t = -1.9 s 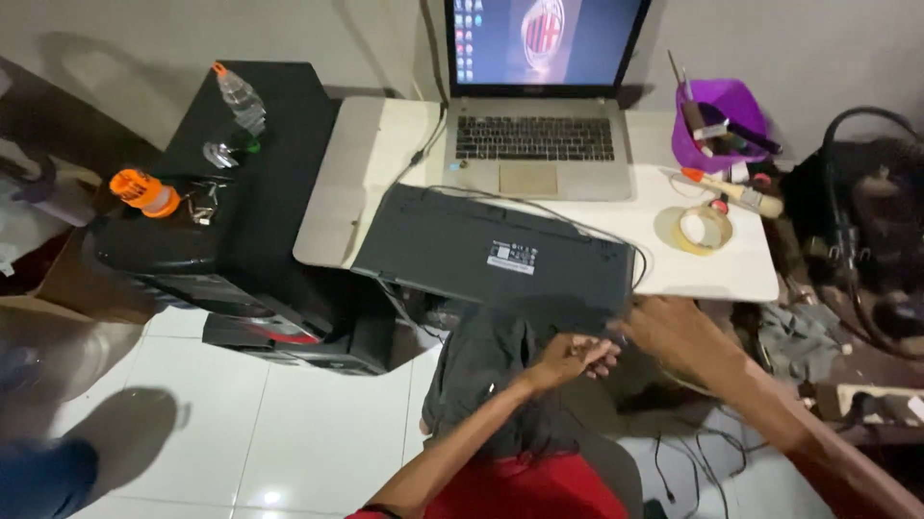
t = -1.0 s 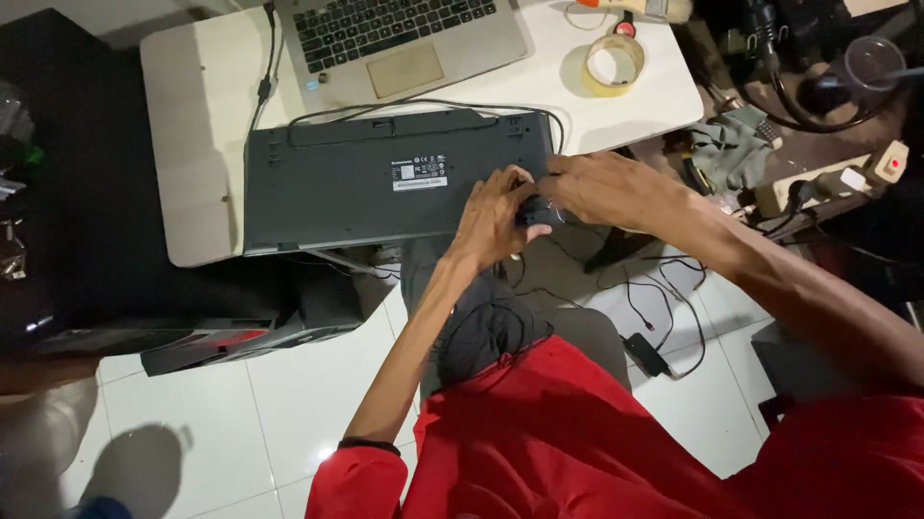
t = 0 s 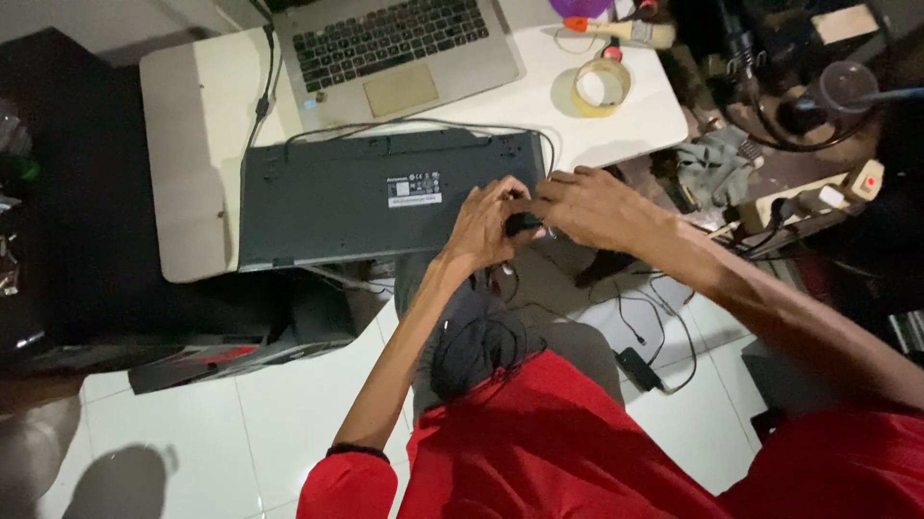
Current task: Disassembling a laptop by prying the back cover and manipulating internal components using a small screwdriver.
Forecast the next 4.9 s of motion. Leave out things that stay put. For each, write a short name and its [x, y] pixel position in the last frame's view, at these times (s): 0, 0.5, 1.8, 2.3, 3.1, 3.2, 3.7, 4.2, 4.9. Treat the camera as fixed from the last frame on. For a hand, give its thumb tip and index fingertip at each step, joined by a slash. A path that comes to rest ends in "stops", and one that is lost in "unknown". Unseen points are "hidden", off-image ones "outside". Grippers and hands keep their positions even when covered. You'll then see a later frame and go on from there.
small red-handled screwdriver: hidden hidden [560, 223] [618, 130] [665, 145] [676, 150] [582, 223] hidden hidden
black external keyboard: [390, 196] [389, 200] [392, 200] [390, 201] [398, 200] [398, 200] [389, 198] [392, 198] [412, 195]
left hand: [532, 239]/[531, 211] [529, 234]/[529, 222] [536, 232]/[539, 225] [538, 227]/[534, 221] [605, 107]/[600, 106] [600, 99]/[598, 100] [491, 273]/[501, 201] [471, 247]/[485, 207] [428, 242]/[452, 243]
right hand: [553, 215]/[550, 213] [554, 219]/[551, 213] [560, 220]/[572, 205] [607, 140]/[612, 106] [652, 148]/[653, 118] [659, 151]/[662, 125] [564, 232]/[581, 238] [553, 206]/[550, 209] [447, 272]/[414, 240]

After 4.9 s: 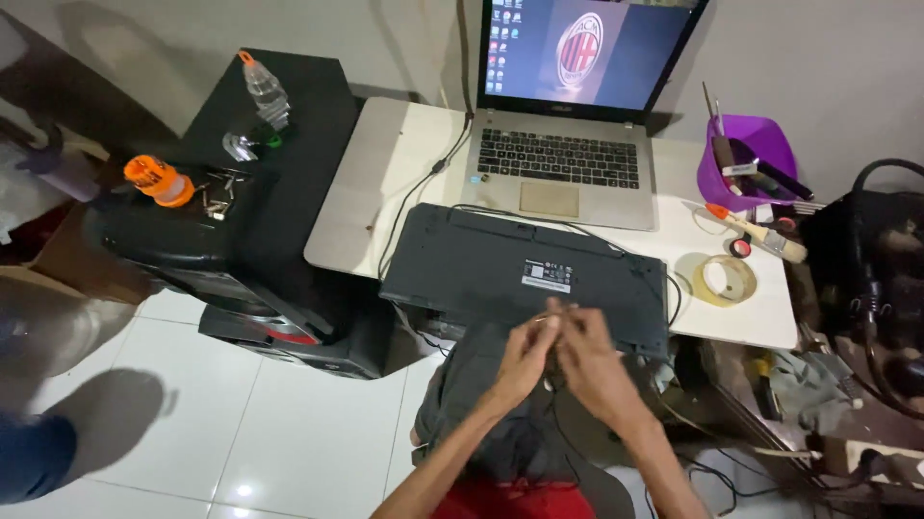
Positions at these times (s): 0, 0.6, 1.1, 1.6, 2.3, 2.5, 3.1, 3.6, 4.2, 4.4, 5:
left hand: [561, 318]/[575, 328] [425, 197]/[439, 236] [436, 201]/[444, 233] [438, 202]/[441, 230] [444, 203]/[448, 234] stops
right hand: [562, 350]/[548, 311] [523, 211]/[529, 176] [489, 177]/[502, 132] [558, 202]/[566, 164] [624, 199]/[643, 158] [618, 198]/[635, 157] [618, 199]/[628, 166] [621, 193]/[627, 172] [621, 195]/[628, 171] [621, 196]/[629, 173] [615, 189]/[631, 157]

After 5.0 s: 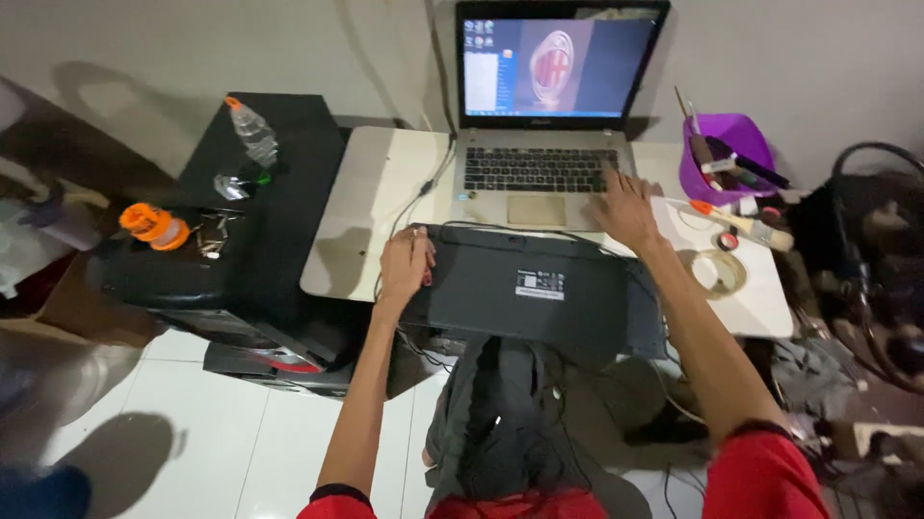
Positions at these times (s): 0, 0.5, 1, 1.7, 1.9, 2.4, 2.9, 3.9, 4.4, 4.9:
small red-handled screwdriver: [427, 274] [430, 273] [521, 293] [723, 386] [719, 384] [673, 340] [594, 277] [585, 269] [591, 270] [604, 276]
left hand: [424, 231]/[433, 262] [426, 227]/[433, 261] [510, 258]/[535, 274] [602, 354]/[606, 341] [627, 371]/[638, 351] [569, 315]/[568, 295] [563, 300]/[563, 290] [566, 291]/[571, 289] [571, 295]/[568, 289] [565, 291]/[563, 290]
right hand: [593, 201]/[605, 168] [583, 194]/[601, 156] [532, 314]/[523, 293] [721, 381]/[718, 374] [710, 377]/[709, 372] [659, 334]/[662, 328] [587, 282]/[596, 282] [578, 284]/[594, 275] [583, 278]/[595, 274] [589, 279]/[595, 273]

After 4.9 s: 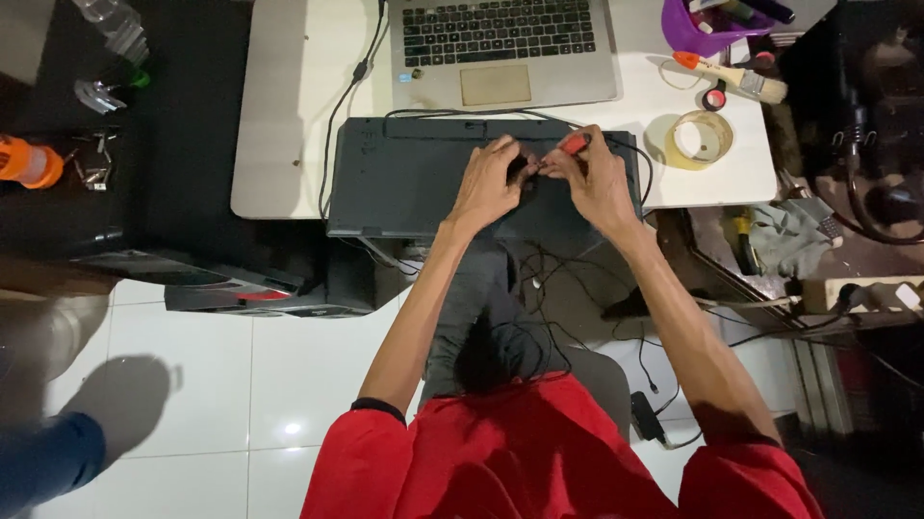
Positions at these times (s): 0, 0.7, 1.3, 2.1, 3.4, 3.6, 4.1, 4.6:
small red-handled screwdriver: [569, 147] [567, 159] [565, 165] [563, 159] [556, 140] stops
left hand: [527, 170]/[524, 169] [527, 165]/[537, 155] [529, 167]/[534, 164] [522, 159]/[529, 155] [533, 173]/[537, 170] [535, 165]/[535, 165] [538, 170]/[537, 163] [536, 167]/[536, 155]
right hand: [551, 153]/[558, 144] [548, 163]/[557, 155] [550, 162]/[561, 158] [542, 156]/[549, 149] [546, 151]/[558, 142] [548, 151]/[559, 136] [532, 160]/[551, 147] [538, 160]/[548, 146]

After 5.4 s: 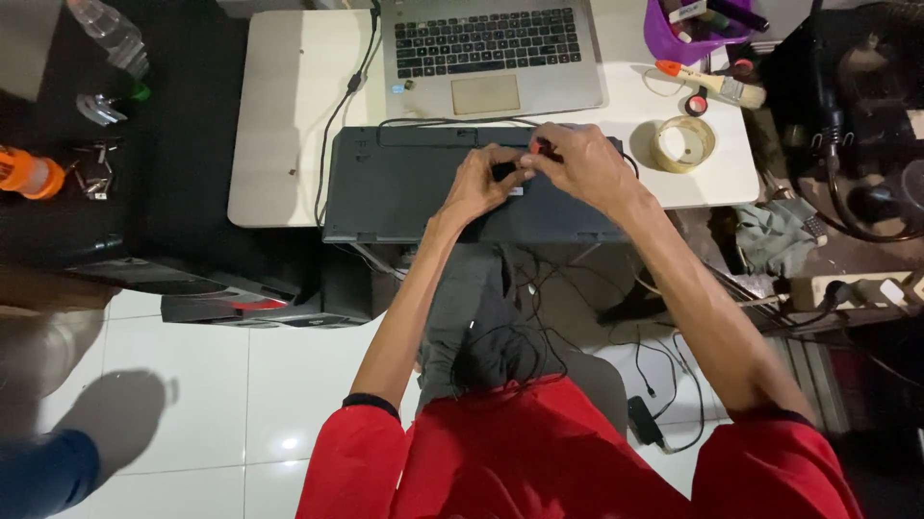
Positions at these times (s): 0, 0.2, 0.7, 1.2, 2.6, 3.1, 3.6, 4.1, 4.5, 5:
left hand: [525, 173]/[529, 158] [528, 173]/[526, 163] [525, 176]/[514, 167] [530, 163]/[510, 167] [534, 176]/[520, 174] [538, 176]/[532, 176] [530, 180]/[520, 180] stops
right hand: [527, 162]/[534, 149] [530, 165]/[540, 145] [538, 163]/[534, 147] [539, 172]/[533, 154] [531, 174]/[531, 167] [538, 173]/[545, 168] [532, 174]/[536, 167] [533, 172]/[551, 165] [535, 172]/[537, 168] [538, 174]/[546, 168]

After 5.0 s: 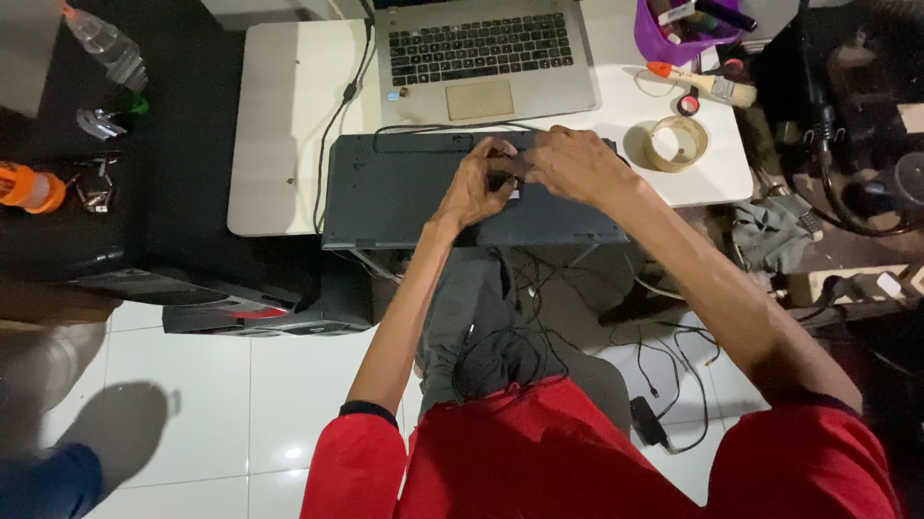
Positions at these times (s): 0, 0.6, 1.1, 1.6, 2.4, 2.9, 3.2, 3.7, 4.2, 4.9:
small red-handled screwdriver: hidden hidden [548, 170] [628, 216] [660, 202] [557, 125] [539, 109] [530, 105] [530, 108] [530, 112]
left hand: [516, 180]/[520, 177] [515, 184]/[520, 175] [515, 182]/[522, 179] [616, 151]/[608, 148] [554, 110]/[564, 106] [493, 150]/[497, 149] [510, 136]/[510, 128] [521, 143]/[518, 128] [523, 142]/[519, 134] [513, 140]/[517, 130]
right hand: [535, 175]/[544, 169] [545, 177]/[543, 169] [551, 176]/[552, 169] [658, 184]/[637, 178] [663, 206]/[651, 187] [540, 132]/[549, 124] [526, 118]/[541, 113] [517, 116]/[533, 110] [519, 118]/[533, 110] [524, 124]/[542, 110]

